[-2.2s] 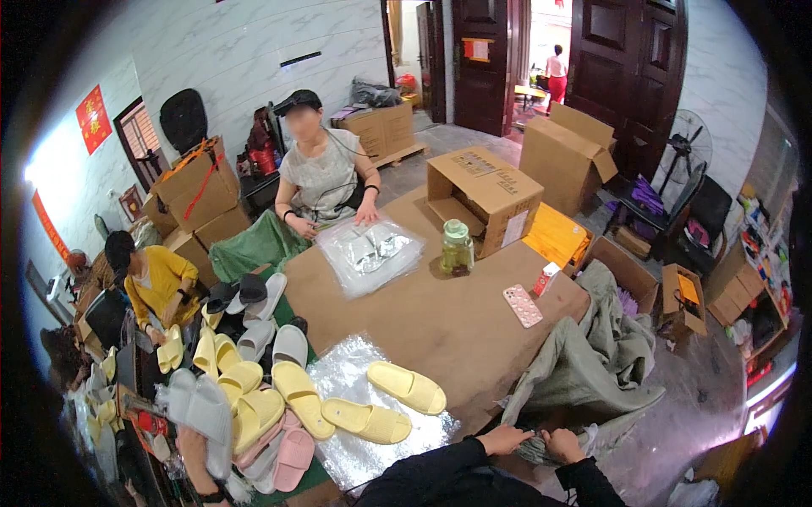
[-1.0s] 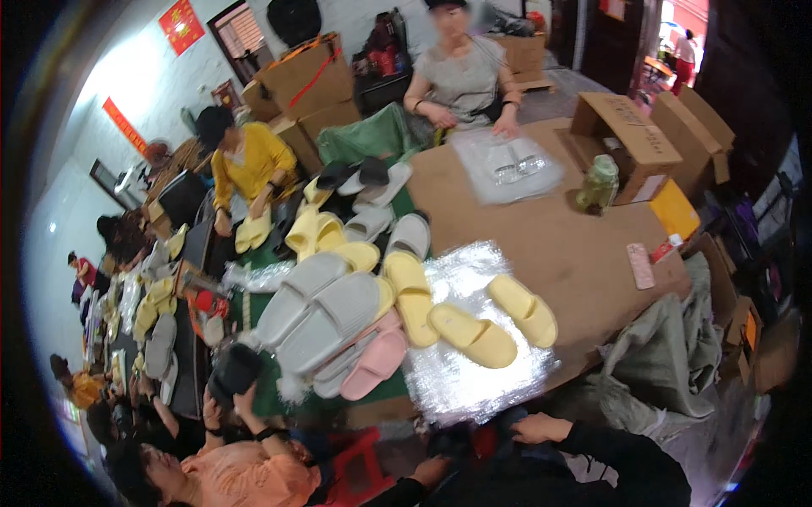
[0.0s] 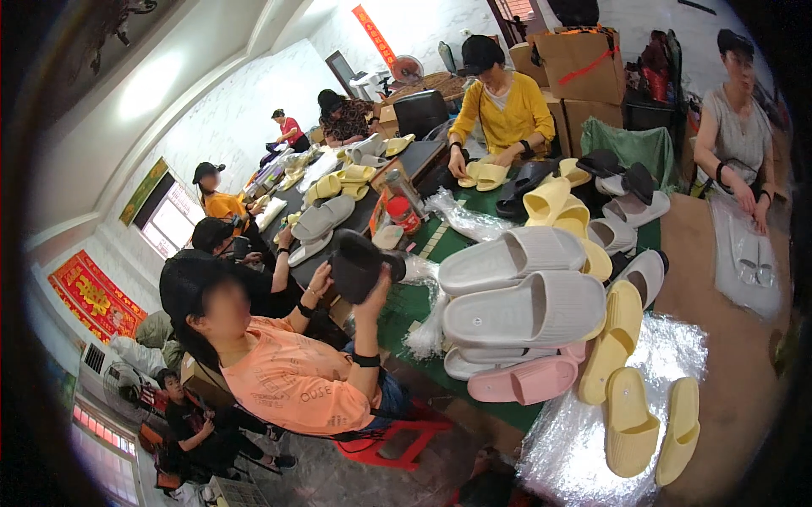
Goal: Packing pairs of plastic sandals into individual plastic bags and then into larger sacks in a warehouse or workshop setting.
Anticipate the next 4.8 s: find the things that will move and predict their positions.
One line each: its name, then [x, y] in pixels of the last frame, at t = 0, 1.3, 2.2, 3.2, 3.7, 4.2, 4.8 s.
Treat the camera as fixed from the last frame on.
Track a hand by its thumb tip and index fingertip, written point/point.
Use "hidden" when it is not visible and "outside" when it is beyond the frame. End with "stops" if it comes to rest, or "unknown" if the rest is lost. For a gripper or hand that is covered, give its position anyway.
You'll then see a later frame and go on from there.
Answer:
yellow slide sandal: [679, 431] [679, 431] [679, 431] [680, 414] [662, 407] [720, 436] [720, 444]
yellow slide sandal: [629, 422] [629, 422] [629, 422] [629, 422] [626, 425] [685, 437] [696, 448]
left hand: outside/[456, 504] [473, 500]/[468, 495] outside/[536, 483] [567, 490]/[589, 470] [571, 486]/[590, 469] [572, 483]/[591, 468] [563, 438]/[581, 406]
right hand: [499, 441]/[498, 435] [517, 403]/[519, 394] [551, 494]/[558, 486] [669, 435]/[675, 415] [630, 445]/[633, 410] [680, 445]/[697, 435] [602, 399]/[622, 370]

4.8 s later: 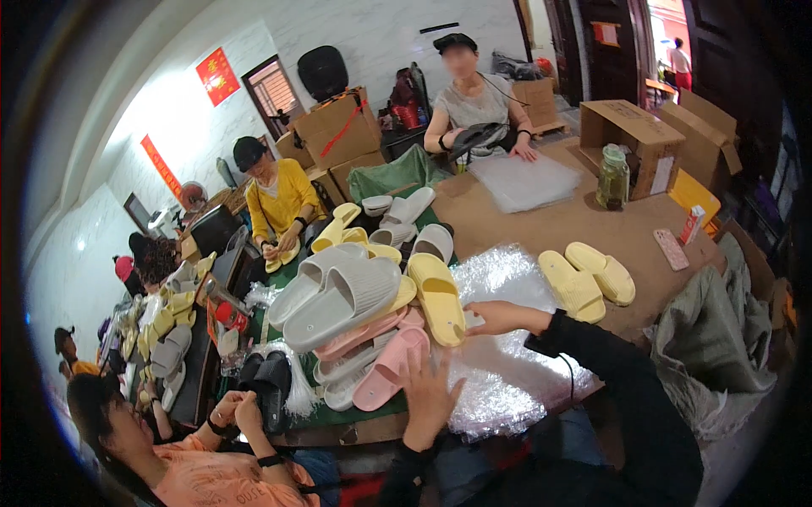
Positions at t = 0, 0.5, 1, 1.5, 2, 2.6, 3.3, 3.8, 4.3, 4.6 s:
yellow slide sandal: [436, 298] [434, 295] [397, 240] [391, 234] [394, 252] stops
gray slide sandal: [343, 302] [343, 302] [343, 302] [330, 312] [308, 311] [453, 309] [548, 269] [670, 241] [584, 310] [549, 313]
gray slide sandal: [311, 279] [311, 279] [311, 279] [311, 279] [286, 330] [413, 363] [491, 310] [615, 252] [508, 335] [504, 351]
left hand: [464, 383]/[449, 349] [419, 387]/[406, 348] [417, 378]/[398, 348] [355, 350]/[348, 324] [366, 357]/[350, 338] [481, 373]/[426, 342] [558, 421]/[554, 401] [553, 398]/[537, 372] [509, 370]/[482, 341] [487, 365]/[483, 354]
right hand: [466, 337]/[465, 312] [428, 338]/[447, 294] [387, 273]/[409, 255] [400, 275]/[406, 259] [404, 295]/[405, 288] [481, 377]/[490, 318] [584, 338]/[539, 303] [693, 345]/[664, 271] [644, 374]/[599, 323] [612, 352]/[563, 326]

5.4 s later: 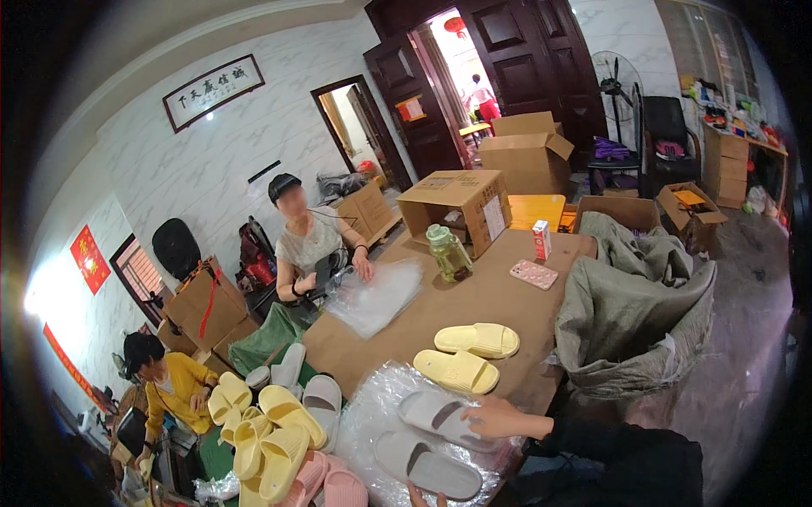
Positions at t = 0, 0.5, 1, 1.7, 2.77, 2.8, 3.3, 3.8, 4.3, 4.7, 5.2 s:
gray slide sandal: [447, 420] [450, 415] [439, 422] [456, 481] [452, 501] [452, 500] [486, 423] [488, 425] [496, 424] [480, 457] [477, 437]
gray slide sandal: [426, 465] [427, 464] [435, 466] [499, 502] [507, 502] [508, 503] [491, 474] [488, 476] [499, 477] [512, 496] [487, 484]
clear plastic bag: [425, 437] [425, 437] [425, 437] [425, 437] [422, 436] [422, 436] [412, 433] [415, 437] [416, 433] [428, 420] [417, 427]
left hand: [438, 495]/[411, 485] [415, 506]/[398, 491] [464, 506]/[452, 495] [452, 492]/[443, 479] [425, 495]/[422, 486] [424, 496]/[421, 486] [416, 490]/[411, 480] [452, 481]/[447, 466] [436, 479]/[430, 467] [418, 459]/[419, 448] [416, 470]/[412, 457]
right hand: [473, 427]/[465, 414] [435, 464]/[424, 455] [446, 464]/[437, 450] [510, 491]/[486, 493] [510, 493]/[495, 501] [509, 492]/[497, 499] [503, 464]/[500, 455] [497, 471]/[493, 461] [506, 468]/[503, 458] [524, 478]/[513, 478] [503, 467]/[498, 465]

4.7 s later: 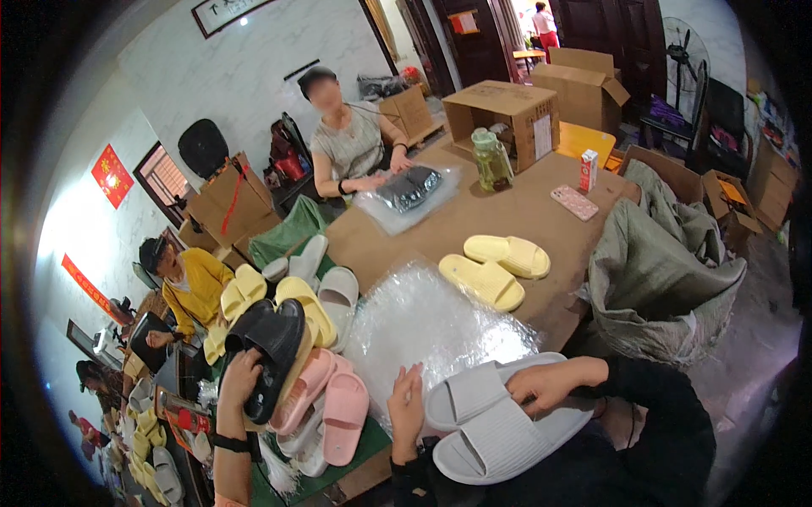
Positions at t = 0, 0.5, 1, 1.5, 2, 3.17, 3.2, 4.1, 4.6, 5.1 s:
gray slide sandal: [482, 387] [482, 363] [495, 333] [451, 311] [442, 331] [445, 343] stops
gray slide sandal: [510, 437] [487, 418] [468, 383] [411, 350] [419, 369] [410, 370] stops
clear plastic bag: [431, 340] [416, 348] [423, 358] [427, 360] [435, 355] [430, 363] [430, 363] [427, 359] [427, 356] [441, 347]
left hand: [418, 380]/[420, 367] [414, 391]/[413, 376] [466, 396]/[469, 378] [489, 413]/[497, 400] [470, 420]/[439, 406] [467, 429]/[462, 431] [467, 428]/[462, 430] [445, 421]/[422, 418] [440, 425]/[418, 414] [443, 424]/[419, 404]
right hand: [522, 418]/[511, 416] [503, 402]/[498, 398] [484, 384]/[485, 373] [438, 359]/[438, 342] [466, 396]/[449, 372] [474, 431]/[467, 420] [474, 430]/[467, 419] [482, 422]/[478, 414] [474, 426]/[455, 410] [488, 450]/[460, 427]

